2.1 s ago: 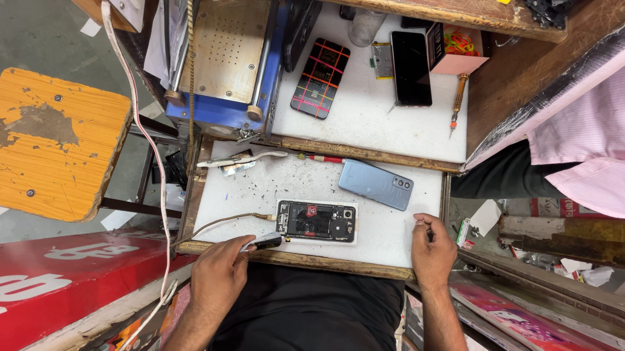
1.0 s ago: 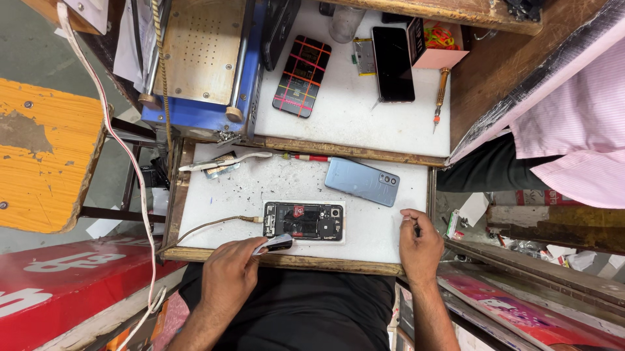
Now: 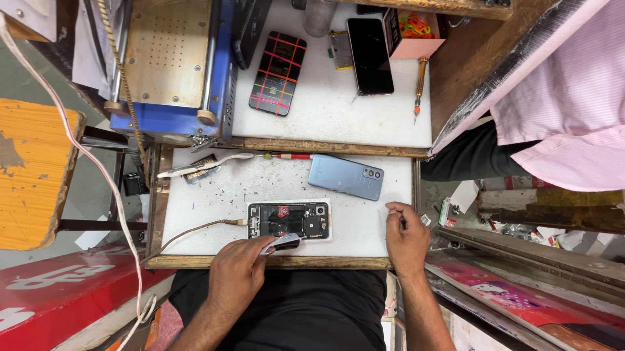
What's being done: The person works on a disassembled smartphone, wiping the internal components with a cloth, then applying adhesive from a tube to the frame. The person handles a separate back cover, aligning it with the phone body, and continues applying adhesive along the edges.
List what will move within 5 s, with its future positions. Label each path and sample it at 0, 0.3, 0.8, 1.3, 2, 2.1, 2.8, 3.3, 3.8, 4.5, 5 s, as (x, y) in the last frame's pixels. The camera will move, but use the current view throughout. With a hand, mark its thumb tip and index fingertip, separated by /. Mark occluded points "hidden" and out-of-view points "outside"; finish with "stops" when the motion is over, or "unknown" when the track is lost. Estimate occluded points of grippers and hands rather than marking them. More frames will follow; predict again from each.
black adhesive tube: (280, 244) (291, 244) (296, 242) (301, 242) (306, 239) (306, 238) (307, 230) (307, 225) (307, 218) (305, 209) (298, 206)
left hand: (260, 254)/(268, 237) (273, 253)/(281, 235) (276, 251)/(285, 235) (282, 251)/(290, 235) (288, 247)/(296, 232) (291, 245)/(297, 232) (290, 237)/(297, 224) (289, 232)/(297, 218) (291, 225)/(297, 213) (288, 218)/(295, 203) (287, 214)/(289, 201)

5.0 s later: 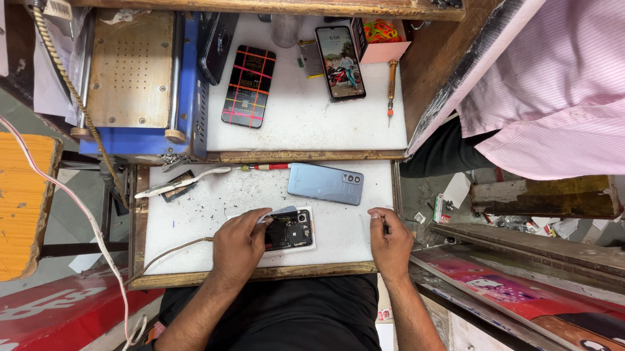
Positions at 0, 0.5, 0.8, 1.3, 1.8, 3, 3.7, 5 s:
black adhesive tube: (278, 214) (268, 216) (257, 213) (249, 215) (244, 220) (234, 220) (223, 224) (204, 237)
left hand: (268, 223)/(268, 210) (256, 223)/(258, 209) (248, 220)/(247, 208) (242, 223)/(240, 211) (235, 226)/(233, 215) (225, 228)/(224, 218) (211, 231)/(210, 220) (192, 244)/(190, 234)

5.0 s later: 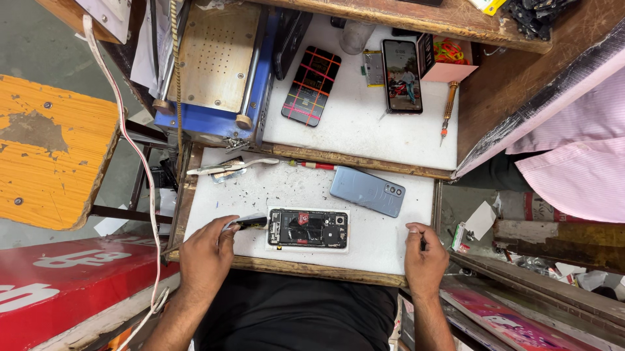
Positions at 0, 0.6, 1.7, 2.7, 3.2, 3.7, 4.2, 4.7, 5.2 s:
black adhesive tube: (246, 222) (241, 244) (245, 219) (276, 236) (279, 217) (265, 215) (253, 215) (254, 214) (235, 243)
small black tube cap: (424, 244) (421, 242) (421, 246) (396, 277) (385, 267) stops
left hand: (234, 228)/(233, 218) (227, 248)/(227, 237) (234, 222)/(232, 213) (271, 244)/(272, 234) (275, 220)/(272, 211) (262, 217)/(258, 208) (249, 217)/(245, 210) (250, 216)/(246, 208) (229, 242)/(225, 234)
right hand: (413, 230)/(410, 226) (411, 228)/(409, 225) (412, 231)/(409, 227) (390, 277)/(390, 272) (381, 270)/(377, 259) (382, 269)/(377, 258) (382, 267)/(378, 256) (383, 267)/(381, 254) (388, 264)/(384, 257)

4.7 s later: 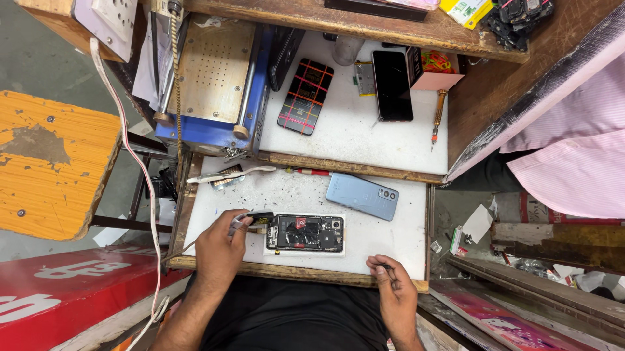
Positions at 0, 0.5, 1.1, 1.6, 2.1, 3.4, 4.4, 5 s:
black adhesive tube: (252, 218) (233, 248) (242, 255) (271, 264) (319, 276) (318, 272) (326, 278) (322, 272)
small black tube cap: (385, 266) (383, 265) (382, 266) (378, 273) (372, 281) (369, 279) (360, 286) hidden
left hand: (249, 220)/(244, 213) (228, 246)/(225, 239) (238, 254)/(234, 246) (263, 260)/(267, 253) (305, 271)/(311, 266) (305, 267)/(311, 264) (315, 273)/(319, 265) (315, 270)/(319, 260)
right hand: (380, 268)/(377, 256) (384, 266)/(380, 259) (384, 266)/(379, 260) (383, 274)/(376, 266) (376, 280)/(368, 276) (370, 280)/(367, 275) (361, 276)/(354, 277) (357, 278)/(345, 286)

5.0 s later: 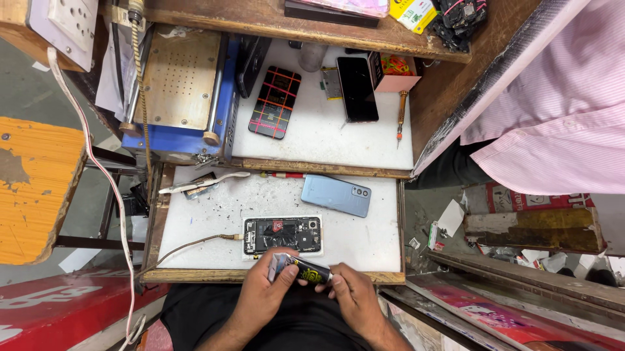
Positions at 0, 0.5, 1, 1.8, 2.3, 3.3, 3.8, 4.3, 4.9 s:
black adhesive tube: (302, 269) (330, 230) (397, 122) stops
blue phone back cover with dark inner side: (336, 195) (336, 195) (338, 198) (331, 277) (316, 250) (333, 268) (330, 266) (324, 259) (333, 265)
left hand: (296, 269)/(299, 259) (287, 270)/(279, 241) (267, 268)/(267, 251) (298, 277)/(306, 254) (308, 272)/(316, 269) (305, 278)/(329, 267) (304, 273)/(329, 266) (298, 267)/(326, 263) (309, 278)/(331, 269)
right hand: (338, 274)/(327, 283) (353, 239)/(345, 229) (351, 210)/(357, 178) (343, 294)/(339, 248) (322, 281)/(323, 279) (350, 259)/(342, 266) (345, 258)/(335, 257) (339, 269)/(331, 255) (344, 263)/(333, 266)

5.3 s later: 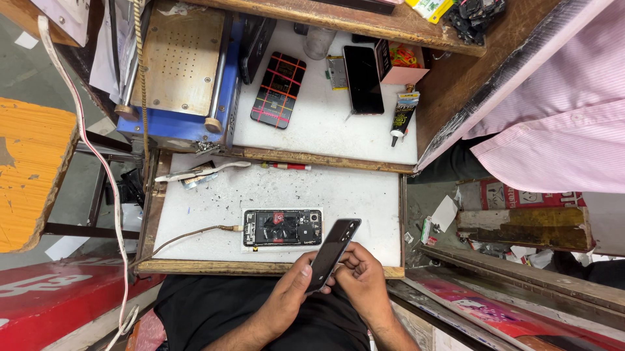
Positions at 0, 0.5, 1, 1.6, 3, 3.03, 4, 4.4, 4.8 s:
blue phone back cover with dark inner side: (332, 255) (316, 244) (300, 241) (266, 288) (282, 250) (283, 252) (293, 256) (296, 255) (290, 253)
left hand: (306, 265)/(330, 257) (290, 251)/(321, 241) (268, 254)/(304, 235) (244, 332)/(297, 256) (301, 265)/(315, 250) (302, 265)/(315, 250) (308, 270)/(317, 244) (310, 272)/(320, 245) (304, 271)/(314, 247)
right hand: (339, 266)/(332, 253) (325, 278)/(328, 238) (315, 285)/(307, 277) (340, 288)/(338, 269) (320, 262)/(317, 265) (320, 262)/(318, 266) (325, 265)/(327, 267) (326, 269)/(329, 269) (322, 272)/(323, 269)

